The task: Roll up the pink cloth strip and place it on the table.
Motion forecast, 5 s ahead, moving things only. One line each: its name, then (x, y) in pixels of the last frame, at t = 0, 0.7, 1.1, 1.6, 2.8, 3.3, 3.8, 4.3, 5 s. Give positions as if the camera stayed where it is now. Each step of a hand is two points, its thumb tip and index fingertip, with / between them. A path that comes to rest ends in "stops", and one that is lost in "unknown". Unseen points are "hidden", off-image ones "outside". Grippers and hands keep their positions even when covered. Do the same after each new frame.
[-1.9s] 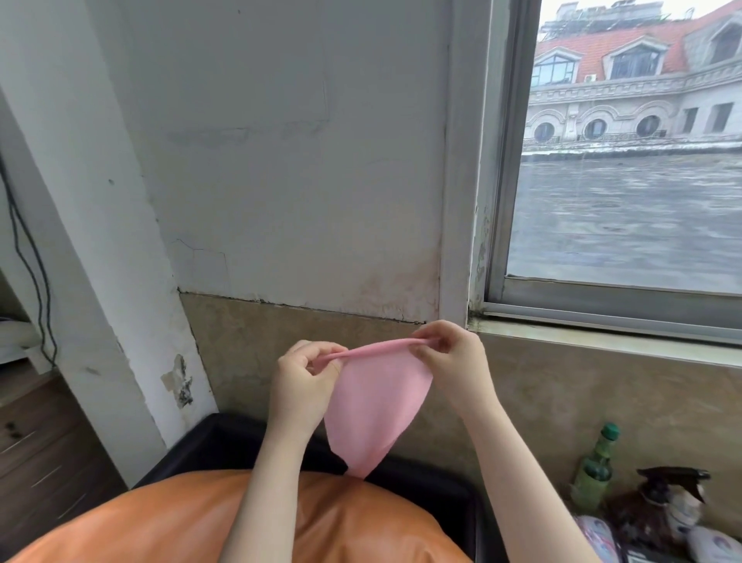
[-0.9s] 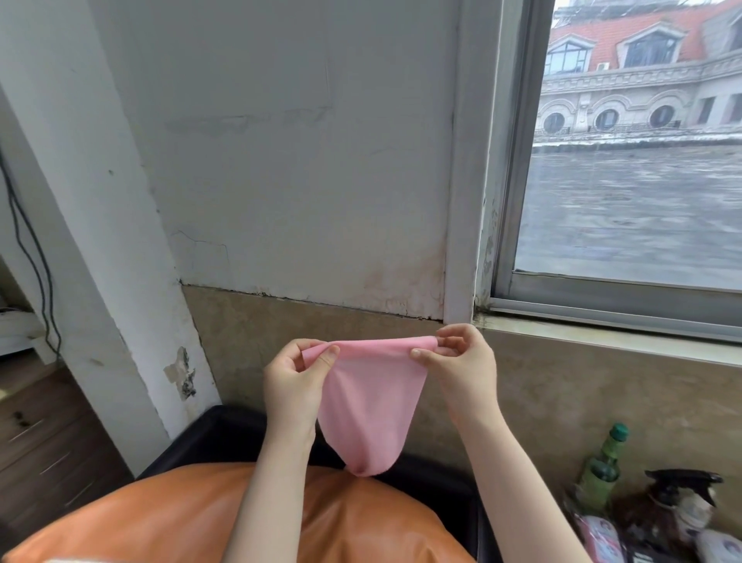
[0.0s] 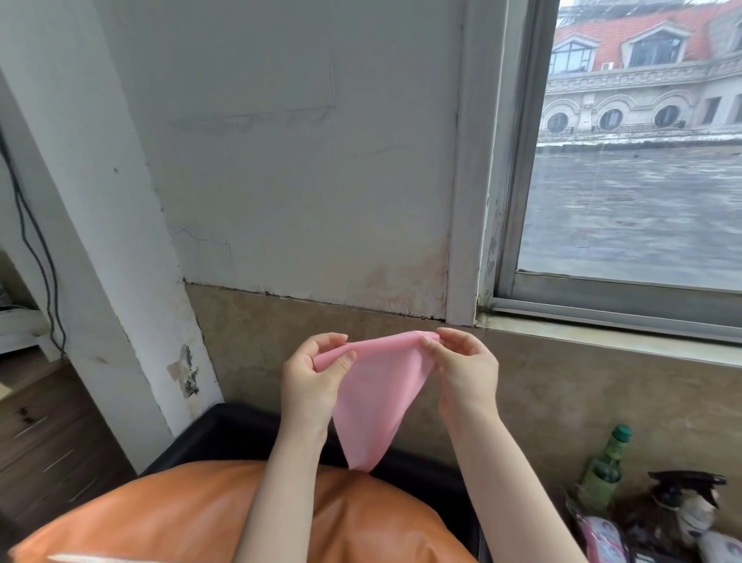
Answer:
pink cloth strip: (376, 390) (369, 390) (364, 387) (369, 389) (373, 403) (370, 398) (373, 400) (371, 400) (386, 401)
left hand: (352, 352)/(348, 338) (335, 345)/(329, 341) (313, 333)/(319, 329) (321, 325)/(324, 322) (317, 346)/(327, 347) (318, 343)/(334, 345) (346, 374)/(344, 364) (329, 352)/(337, 351) (355, 368)/(345, 363)
right hand: (417, 338)/(435, 329) (413, 342)/(428, 339) (408, 340)/(417, 324) (413, 340)/(417, 338) (429, 361)/(396, 363) (409, 374)/(403, 354) (408, 361)/(399, 351) (398, 378)/(397, 353) (414, 354)/(414, 344)

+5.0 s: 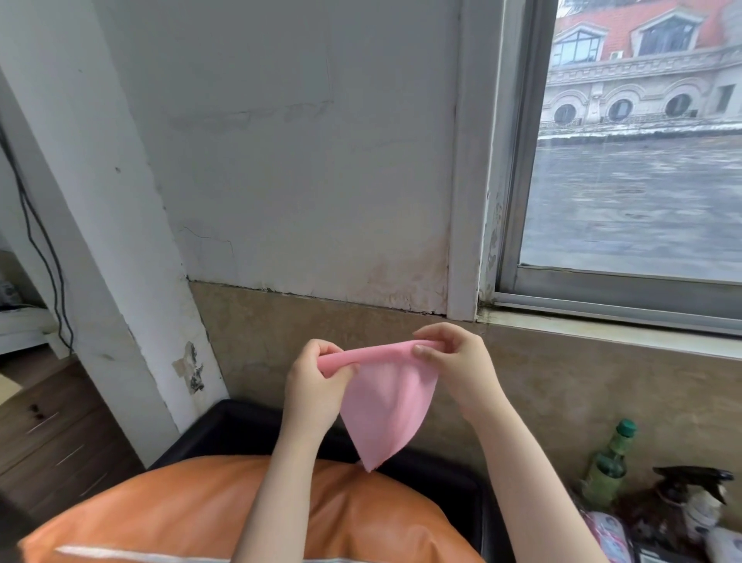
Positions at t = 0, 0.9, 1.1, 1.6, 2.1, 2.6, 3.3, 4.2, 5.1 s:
pink cloth strip: (384, 397) (384, 391) (387, 399) (386, 417) (379, 405) (376, 402) (384, 400) (384, 390) (371, 390)
left hand: (353, 364)/(343, 359) (329, 348)/(352, 339) (349, 359)/(361, 352) (349, 376)/(355, 375) (319, 354)/(336, 367) (357, 376)/(341, 361) (356, 372)/(354, 359) (338, 350)/(325, 329) (307, 343)/(310, 340)
right hand: (412, 350)/(412, 340) (427, 339)/(420, 333) (426, 347)/(420, 349) (422, 372)/(411, 364) (418, 349)/(409, 350) (412, 361)/(408, 351) (413, 346)/(411, 341) (415, 342)/(417, 341) (412, 342)/(411, 338)

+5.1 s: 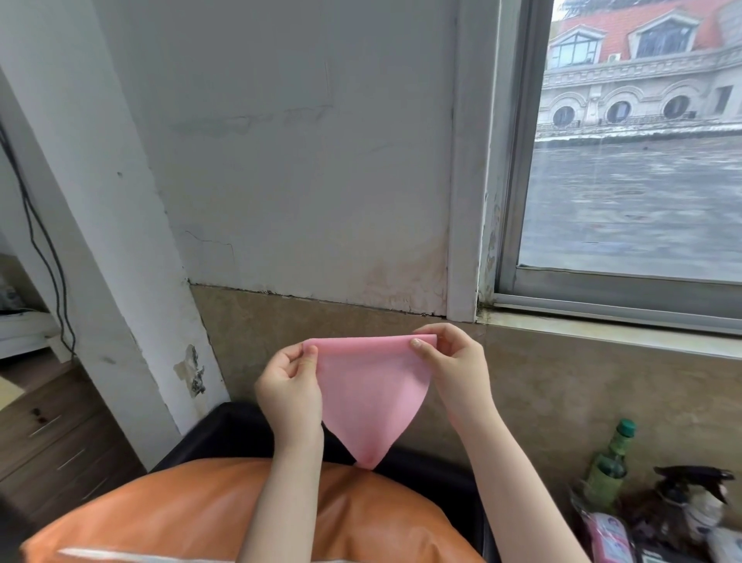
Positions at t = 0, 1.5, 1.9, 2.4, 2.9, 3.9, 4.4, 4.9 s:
pink cloth strip: (371, 390) (378, 392) (376, 388) (376, 391) (388, 394) (384, 397) (393, 401) (387, 412)
left hand: (307, 345)/(310, 341) (316, 344)/(333, 332) (333, 344)/(331, 340) (320, 343)/(327, 347) (352, 366)/(351, 349) (337, 357)/(340, 357) (359, 362)/(355, 356) (326, 365)/(333, 372)
right hand: (411, 342)/(410, 338) (419, 336)/(413, 331) (408, 353)/(409, 332) (414, 346)/(409, 337) (423, 361)/(419, 339) (419, 349)/(421, 341) (431, 347)/(430, 339) (437, 348)/(433, 347)

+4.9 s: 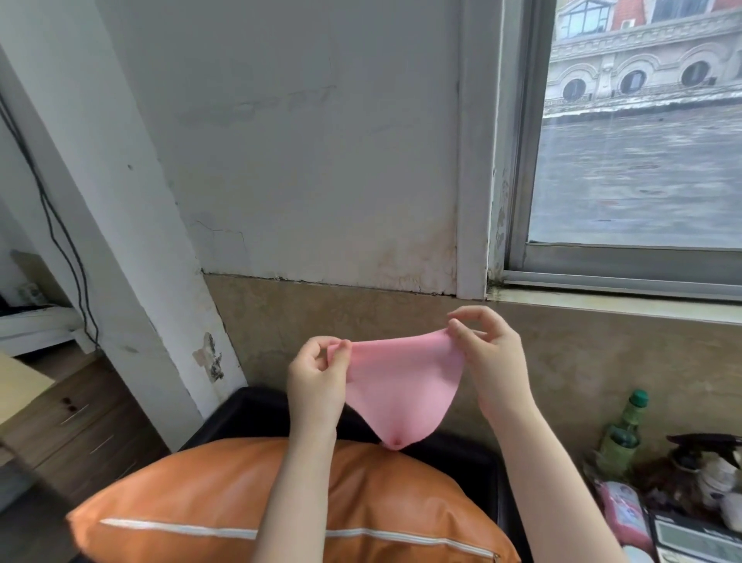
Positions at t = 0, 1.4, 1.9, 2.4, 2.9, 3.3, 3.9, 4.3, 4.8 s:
left hand: (341, 341)/(348, 347) (331, 336)/(339, 336) (342, 343)/(347, 325) (335, 327)/(342, 328) (339, 332)/(346, 347) (337, 328)/(334, 311) (339, 330)/(330, 311) (350, 325)/(331, 308) (350, 335)/(358, 330)
right hand: (448, 321)/(444, 320) (437, 324)/(436, 318) (442, 320)/(439, 318) (430, 329)/(431, 311) (445, 314)/(440, 326) (424, 342)/(415, 307) (435, 330)/(423, 308) (432, 326)/(420, 305) (425, 334)/(413, 305)

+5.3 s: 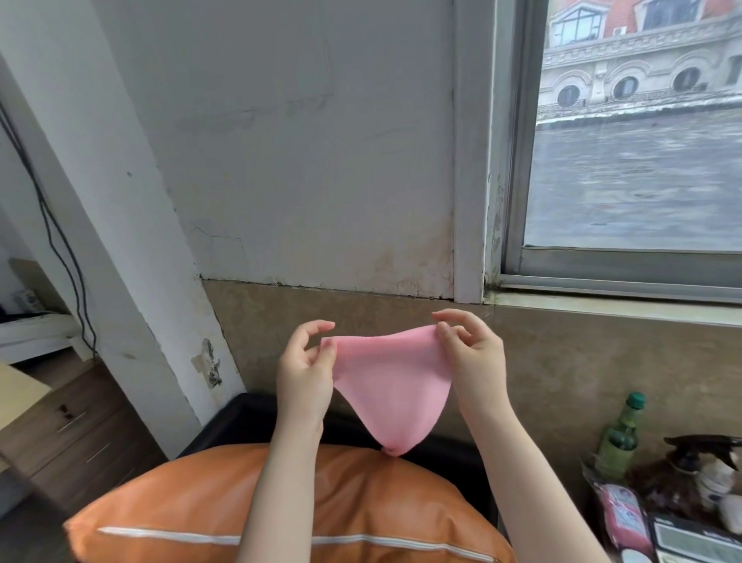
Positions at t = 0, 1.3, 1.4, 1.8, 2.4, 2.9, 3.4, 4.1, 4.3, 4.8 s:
left hand: (328, 338)/(337, 327) (327, 334)/(335, 330) (319, 328)/(331, 328) (339, 346)/(339, 335) (338, 349)/(337, 327) (330, 342)/(335, 344) (339, 344)/(341, 345) (331, 340)/(338, 338) (332, 340)/(339, 337) (336, 347)/(338, 344)
right hand: (438, 325)/(429, 321) (428, 327)/(424, 323) (434, 321)/(430, 321) (430, 335)/(428, 319) (427, 337)/(429, 311) (440, 321)/(433, 322) (434, 326)/(430, 327) (434, 323)/(445, 320) stops

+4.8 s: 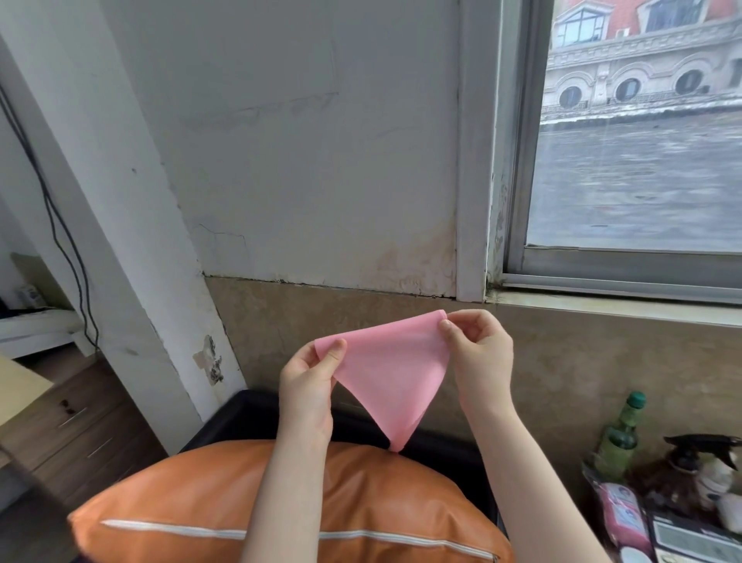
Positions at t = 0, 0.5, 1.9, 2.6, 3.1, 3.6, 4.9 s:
left hand: (341, 342)/(342, 340) (338, 341)/(337, 345) (335, 330)/(338, 323) (323, 334)/(342, 338) (322, 327)/(339, 339) (330, 330)/(333, 359) (333, 342)/(337, 344)
right hand: (441, 319)/(445, 317) (442, 322)/(439, 314) (426, 315)/(427, 343) (424, 323)/(421, 320) (425, 337)/(421, 320) (421, 321)/(426, 325) (433, 330)/(428, 316)

